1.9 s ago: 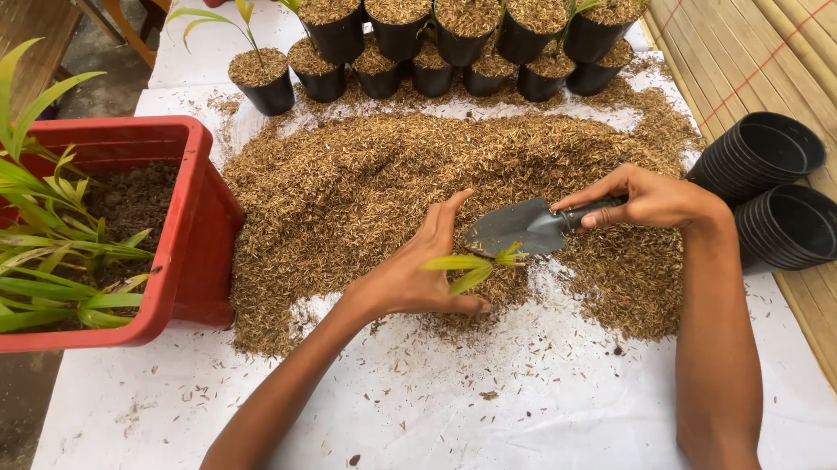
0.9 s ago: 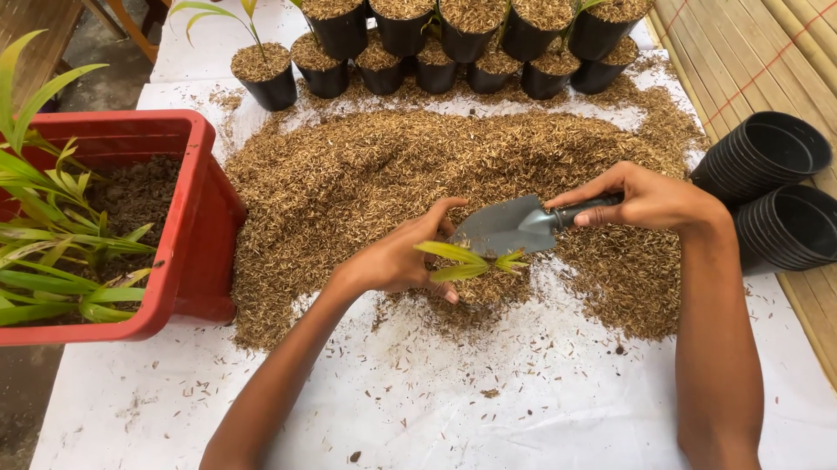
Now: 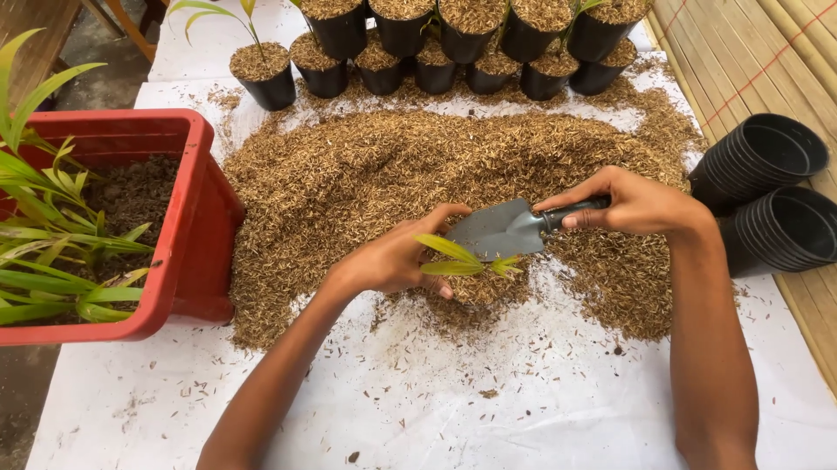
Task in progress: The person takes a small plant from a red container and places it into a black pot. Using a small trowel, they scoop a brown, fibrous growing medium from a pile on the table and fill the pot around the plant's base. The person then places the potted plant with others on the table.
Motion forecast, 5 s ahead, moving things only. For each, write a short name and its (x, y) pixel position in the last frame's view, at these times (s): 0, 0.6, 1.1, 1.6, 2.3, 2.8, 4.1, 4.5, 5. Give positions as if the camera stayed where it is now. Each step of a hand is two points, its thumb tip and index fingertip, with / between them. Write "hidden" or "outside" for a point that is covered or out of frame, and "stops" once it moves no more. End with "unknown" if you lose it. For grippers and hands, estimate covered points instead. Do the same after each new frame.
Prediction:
small gray metal trowel: (517, 227) (515, 231) (516, 233) (515, 233) (536, 243) (541, 250) (546, 257) (544, 257) (542, 263)
left hand: (440, 294)/(469, 220) (432, 285)/(468, 207) (412, 257)/(464, 200) (449, 303)/(472, 217) (449, 309)/(477, 222) (444, 301)/(494, 237) (477, 305)/(491, 231) (474, 290)/(490, 253) (473, 280)/(475, 271)
right hand: (566, 229)/(536, 216) (565, 230)/(532, 217) (565, 232)/(533, 223) (566, 234)/(532, 222) (589, 238)/(558, 229) (588, 243)/(556, 237) (591, 246)/(558, 237) (589, 247)/(555, 237) (588, 251)/(554, 244)

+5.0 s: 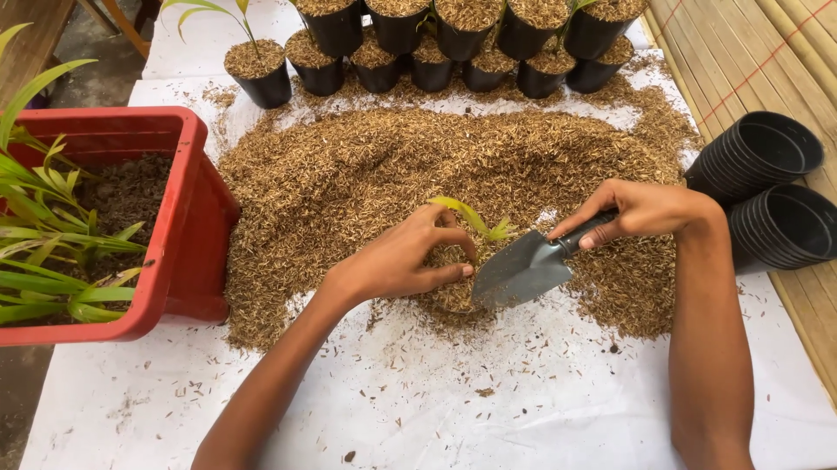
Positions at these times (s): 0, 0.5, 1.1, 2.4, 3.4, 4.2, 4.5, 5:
small gray metal trowel: (539, 261) (535, 263) (536, 259) (532, 257) (521, 258) (629, 198) (612, 195) (598, 200)
left hand: (470, 278)/(472, 270) (455, 295)/(478, 254) (454, 327)/(482, 221) (458, 317)/(475, 227) (447, 321)/(484, 248) (446, 314)/(489, 247) (444, 316)/(489, 248) (446, 321)/(490, 248)
right hand: (585, 250)/(551, 243) (579, 249)/(545, 241) (578, 249)/(546, 240) (578, 246)/(550, 243) (565, 248)/(536, 243) (675, 203)/(655, 190) (644, 202)/(634, 187) (632, 208)/(633, 220)

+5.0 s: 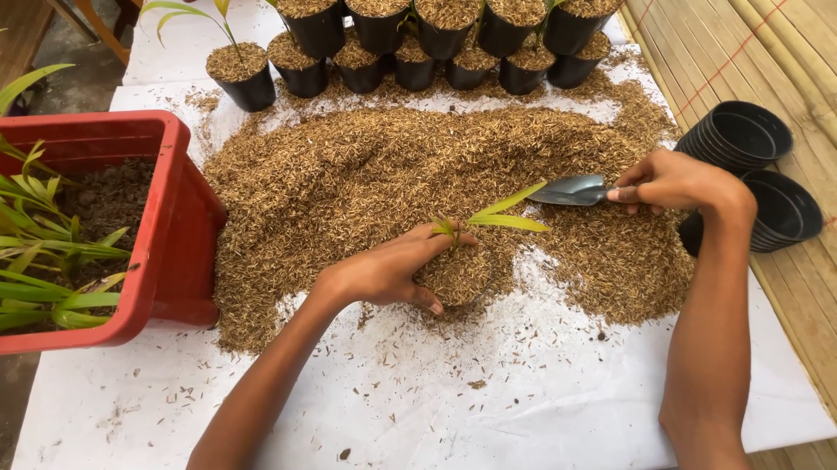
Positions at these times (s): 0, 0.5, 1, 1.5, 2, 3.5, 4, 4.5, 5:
small gray metal trowel: (582, 192) (548, 196) (546, 202) (540, 206) (549, 188) (564, 209) (566, 224) (569, 240) (569, 225)
left hand: (437, 315)/(478, 242) (437, 314)/(468, 220) (445, 321)/(461, 219) (458, 319)/(449, 223) (472, 302)/(444, 225) (486, 303)/(460, 224) (484, 301)/(467, 234) stops
right hand: (614, 198)/(616, 210) (580, 208)/(583, 220) (569, 223)/(577, 229) (568, 227)/(580, 224) (576, 206)/(583, 202) (610, 214)/(596, 201) (613, 226)/(601, 216) (609, 245)/(599, 226) (612, 234)/(603, 212)

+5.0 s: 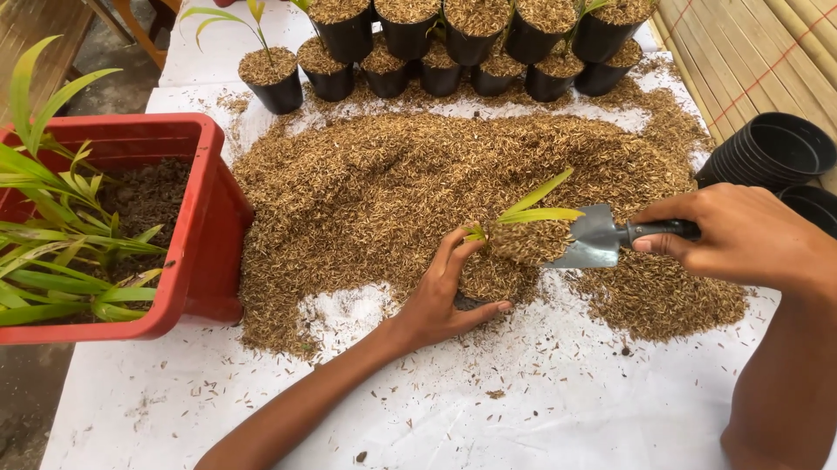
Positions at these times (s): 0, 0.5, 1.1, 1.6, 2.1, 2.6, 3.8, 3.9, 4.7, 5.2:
small gray metal trowel: (595, 236) (564, 210) (574, 220) (551, 230) (548, 209) (545, 213) (528, 222) (528, 223) (521, 231) (529, 227)
left hand: (507, 310)/(488, 241) (507, 309)/(487, 242) (489, 309)/(484, 246) (485, 307)/(484, 249) (491, 306)/(479, 236) (501, 308)/(478, 239) (490, 303)/(468, 238) (495, 307)/(471, 239) (495, 306)/(449, 220) (492, 306)/(470, 224)
right hand: (641, 247)/(632, 223) (607, 224)/(605, 193) (632, 231)/(614, 203) (595, 240)/(583, 225) (593, 224)/(600, 236) (572, 216)/(587, 224) (562, 231)/(568, 241) (565, 231)/(567, 238) (548, 240)/(563, 248) (559, 237)/(565, 245)

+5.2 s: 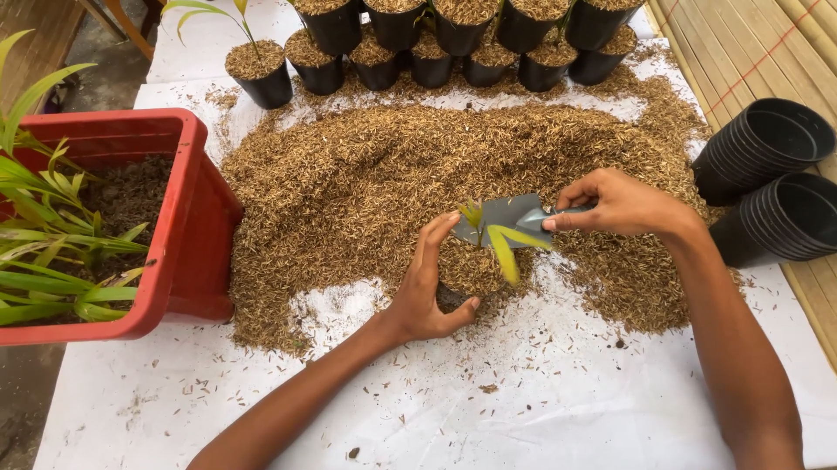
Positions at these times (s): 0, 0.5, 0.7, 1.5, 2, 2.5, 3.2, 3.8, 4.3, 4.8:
small gray metal trowel: (521, 219) (526, 218) (528, 217) (549, 244) (544, 249) (540, 255) (540, 257) (536, 259) stops
right hand: (551, 229)/(557, 237) (558, 224)/(561, 234) (559, 223)/(562, 233) (584, 239)/(582, 246) (580, 246)/(577, 249) (575, 250)/(569, 252) (577, 251)/(570, 254) (571, 255)/(561, 258) stops

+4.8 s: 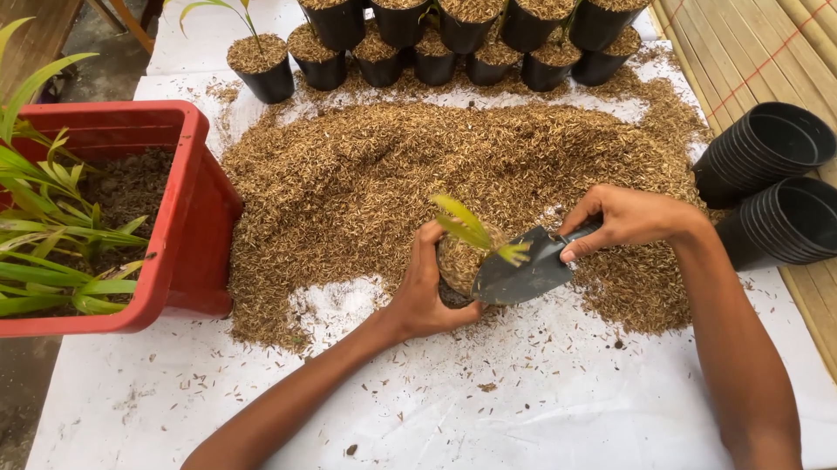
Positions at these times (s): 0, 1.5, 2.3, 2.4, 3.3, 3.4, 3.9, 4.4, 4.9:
black pot with green seedling: (468, 266) (468, 264) (469, 262) (467, 256) (251, 21) (253, 17) (269, 10) (274, 16) (267, 15)
left hand: (485, 306)/(454, 224) (492, 308)/(456, 221) (489, 306)/(459, 233) (487, 299)/(454, 222) (281, 0)/outside (284, 4)/outside (302, 1)/outside outside (301, 30)/(236, 2)
right hand: (569, 257)/(559, 260) (581, 260)/(574, 268) stops

